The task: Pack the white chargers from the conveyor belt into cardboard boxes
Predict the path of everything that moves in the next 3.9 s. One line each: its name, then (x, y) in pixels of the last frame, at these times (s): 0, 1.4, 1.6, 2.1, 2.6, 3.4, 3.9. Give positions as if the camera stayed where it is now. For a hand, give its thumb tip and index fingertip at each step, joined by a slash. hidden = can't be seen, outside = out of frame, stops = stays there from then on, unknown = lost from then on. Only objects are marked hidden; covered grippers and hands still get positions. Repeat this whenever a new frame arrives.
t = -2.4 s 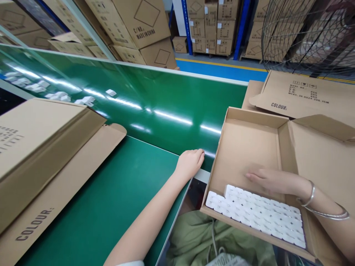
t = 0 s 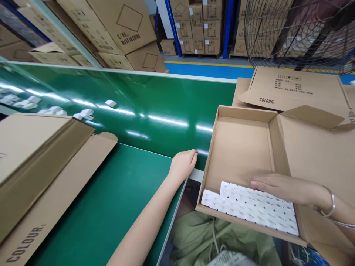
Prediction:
right hand: (253, 185)/(264, 194) (214, 178)/(223, 186) (217, 181)/(225, 190) (217, 177)/(227, 184) (221, 177)/(234, 186) (229, 175)/(242, 188) (251, 184)/(273, 196)

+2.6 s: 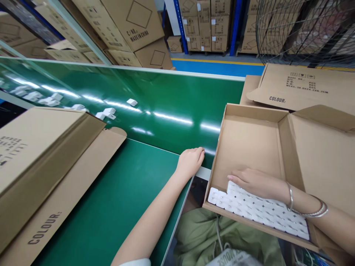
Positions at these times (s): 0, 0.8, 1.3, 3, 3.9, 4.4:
right hand: (229, 176)/(241, 186) (238, 175)/(250, 188) (260, 185)/(283, 199) unknown

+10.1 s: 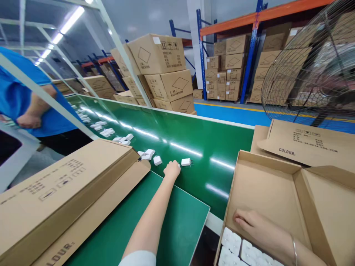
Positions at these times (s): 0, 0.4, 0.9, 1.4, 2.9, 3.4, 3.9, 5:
white charger: (186, 162) (196, 162) (275, 185) (279, 211) hidden hidden hidden outside
white charger: (177, 166) (187, 153) (240, 201) (246, 223) hidden hidden hidden outside
white charger: (158, 160) (158, 160) (158, 160) (158, 160) (173, 166) hidden hidden (288, 241)
white charger: hidden (158, 157) (158, 157) (158, 157) (158, 157) (160, 158) (162, 159) (283, 245)
left hand: (178, 166)/(176, 165) (194, 165)/(196, 163) (228, 182)/(236, 187) (234, 198)/(242, 200) (177, 167)/(170, 168) (159, 163)/(160, 163) (163, 172)/(164, 167) (279, 248)/(290, 228)

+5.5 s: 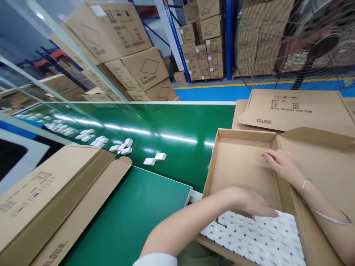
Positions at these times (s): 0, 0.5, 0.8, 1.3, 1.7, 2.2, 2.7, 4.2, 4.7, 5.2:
white charger: (261, 206) (267, 211) stops
white charger: (149, 161) (154, 161) (155, 160) (176, 172) (226, 203) (221, 198) (245, 208) hidden hidden hidden
white charger: (160, 157) (160, 157) (160, 157) (174, 158) (235, 188) (228, 185) (251, 209) hidden hidden hidden
white charger: (114, 148) (114, 148) (114, 148) (114, 148) (114, 148) (114, 148) (114, 148) (123, 147) (129, 149) (154, 166)
white charger: (126, 151) (126, 151) (126, 151) (126, 151) (126, 151) (126, 151) (126, 151) hidden hidden (167, 159)
left hand: (277, 214)/(267, 214) (148, 162)/(152, 157) (149, 160)/(152, 158) (172, 159)/(176, 156) (215, 171)/(233, 183) (212, 174)/(226, 183) (255, 218)/(248, 203) (139, 146)/(135, 149) (143, 152)/(137, 150) (167, 164)/(160, 159)

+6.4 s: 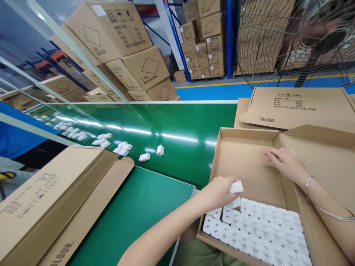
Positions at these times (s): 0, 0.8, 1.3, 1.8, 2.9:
white charger: (160, 150) (160, 150) (165, 154) (168, 157) (199, 175)
white charger: (144, 157) (144, 157) (144, 157) (152, 159) (196, 178)
left hand: (237, 195)/(238, 191) (231, 204)/(229, 199) (168, 147)/(172, 138) (165, 157)/(169, 154) (200, 181)/(208, 169)

